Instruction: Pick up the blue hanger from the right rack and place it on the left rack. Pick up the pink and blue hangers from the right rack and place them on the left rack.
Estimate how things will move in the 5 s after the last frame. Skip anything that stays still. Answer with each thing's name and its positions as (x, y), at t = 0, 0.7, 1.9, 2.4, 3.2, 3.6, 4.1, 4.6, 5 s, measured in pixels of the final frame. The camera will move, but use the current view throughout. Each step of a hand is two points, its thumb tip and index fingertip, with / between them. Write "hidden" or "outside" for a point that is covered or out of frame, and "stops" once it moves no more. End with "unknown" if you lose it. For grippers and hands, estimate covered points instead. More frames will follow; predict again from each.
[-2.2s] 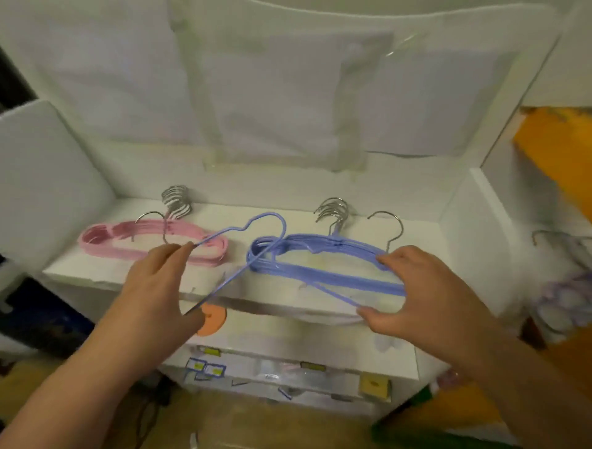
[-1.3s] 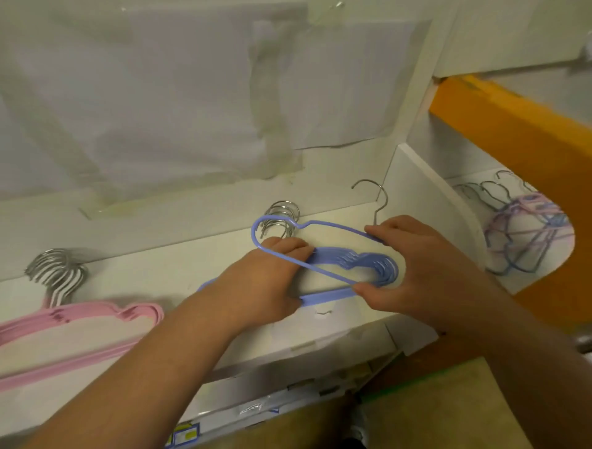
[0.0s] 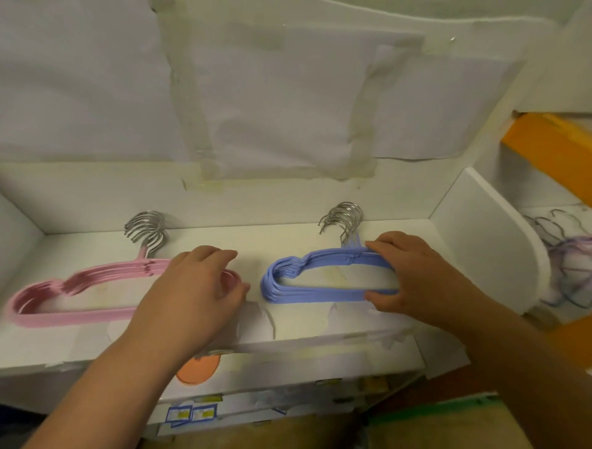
left hand: (244, 283)/(236, 254) (498, 379)/(469, 317) outside outside outside outside outside outside outside
right hand: (365, 295)/(365, 245) outside outside outside outside outside outside outside outside

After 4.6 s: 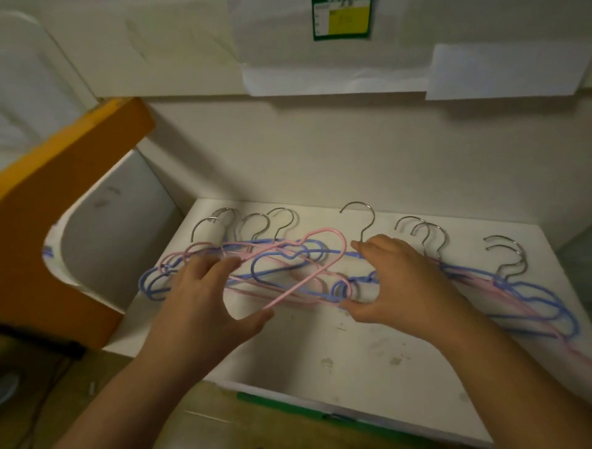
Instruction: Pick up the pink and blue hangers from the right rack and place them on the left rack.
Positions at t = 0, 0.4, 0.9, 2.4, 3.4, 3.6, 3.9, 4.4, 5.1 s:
pink plastic hanger: (220, 296) (168, 364) outside outside outside stops
blue plastic hanger: (361, 273) (343, 335) outside outside outside outside (10, 224) (35, 228) (32, 230)
left hand: (272, 316)/(242, 256) (207, 408)/(174, 321) outside outside outside outside outside outside outside
right hand: (342, 301)/(350, 247) (313, 388)/(327, 301) outside outside outside outside outside/(5, 202) (2, 242)/(33, 207) outside/(8, 211)

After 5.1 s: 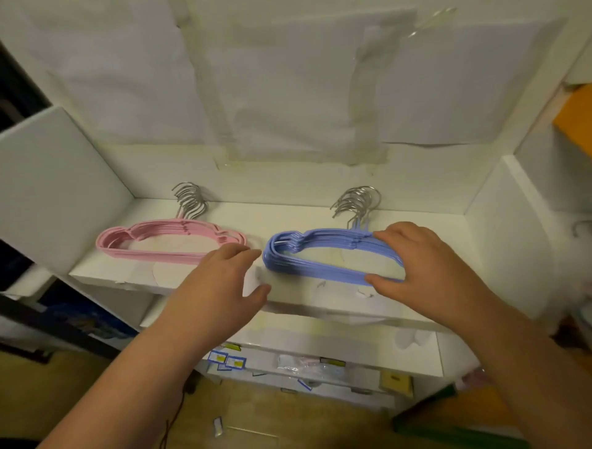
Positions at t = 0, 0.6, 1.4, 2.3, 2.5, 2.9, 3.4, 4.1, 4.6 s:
left hand: (269, 281)/(262, 243) (361, 373)/(367, 317) outside outside outside outside outside outside outside
right hand: (366, 276)/(372, 233) (509, 444)/(526, 382) unknown

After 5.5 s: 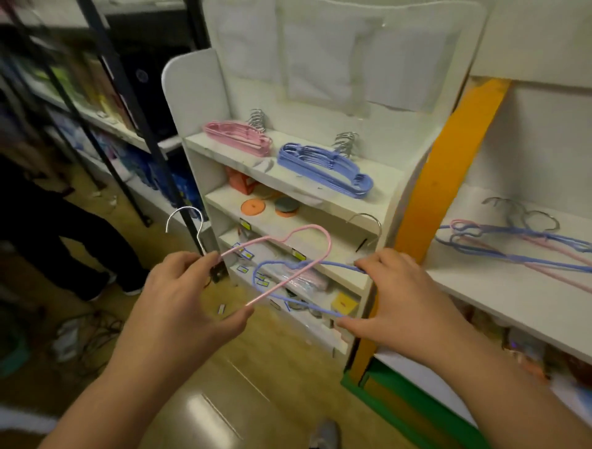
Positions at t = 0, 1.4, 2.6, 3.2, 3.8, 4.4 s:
pink plastic hanger: (209, 291) (231, 127) (239, 133) (239, 133) (239, 133) hidden
blue plastic hanger: (365, 296) (309, 168) (332, 167) (326, 161) (323, 166) (323, 166)
left hand: (250, 316)/(220, 258) (227, 131)/(240, 119) (268, 149)/(276, 146) (270, 147)/(276, 139) (277, 172)/(290, 158) (351, 259)/(386, 244)
right hand: (332, 323)/(347, 260) (277, 164)/(307, 156) (308, 166)/(335, 150) (309, 165)/(332, 145) (321, 204)/(349, 197) (407, 329)/(458, 323)

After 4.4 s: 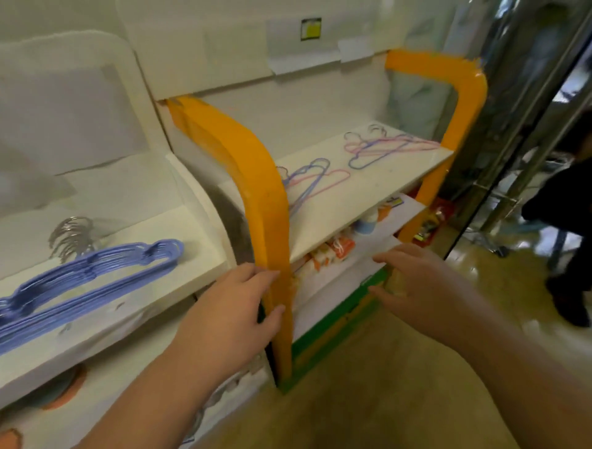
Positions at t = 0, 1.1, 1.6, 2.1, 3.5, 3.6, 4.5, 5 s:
blue plastic hanger: (291, 188) (291, 188) (291, 189) (314, 175) (343, 171) (348, 174) outside outside
pink plastic hanger: (390, 145) (390, 145) (390, 145) (390, 145) (382, 140) (382, 144) (354, 286) (165, 319)
left hand: (287, 303)/(284, 264) (319, 190)/(300, 172) (315, 196)/(287, 181) (338, 177)/(307, 165) (363, 176)/(334, 147) (368, 179)/(338, 147) outside outside
right hand: (367, 287)/(367, 252) (373, 173)/(364, 161) (363, 163)/(352, 155) (382, 151)/(369, 138) (388, 149)/(369, 134) (390, 152)/(369, 136) (384, 319)/(327, 288) (157, 365)/(118, 322)

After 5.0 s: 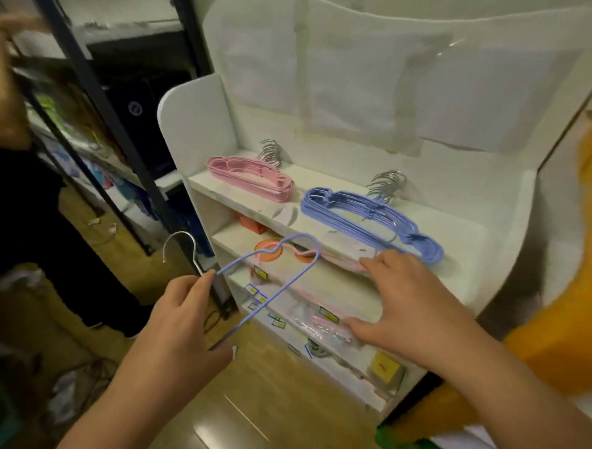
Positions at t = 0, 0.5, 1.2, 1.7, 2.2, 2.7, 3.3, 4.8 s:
blue plastic hanger: (205, 313) (236, 194) (361, 213) stops
pink plastic hanger: (375, 301) (405, 228) (420, 237) (410, 229) (315, 186) (247, 171) (256, 177) (260, 177)
left hand: (234, 348)/(216, 270) (246, 214)/(249, 168) (349, 222)/(375, 206) (333, 214)/(352, 190) (232, 178)/(238, 166) (201, 163)/(208, 150) (216, 169)/(225, 160) (217, 172)/(230, 159)
right hand: (340, 321)/(353, 268) (359, 223)/(397, 207) (369, 219)/(424, 196) (368, 214)/(410, 206) (283, 180)/(307, 159) (228, 171)/(242, 148) (261, 187)/(278, 170) (268, 192)/(280, 183)

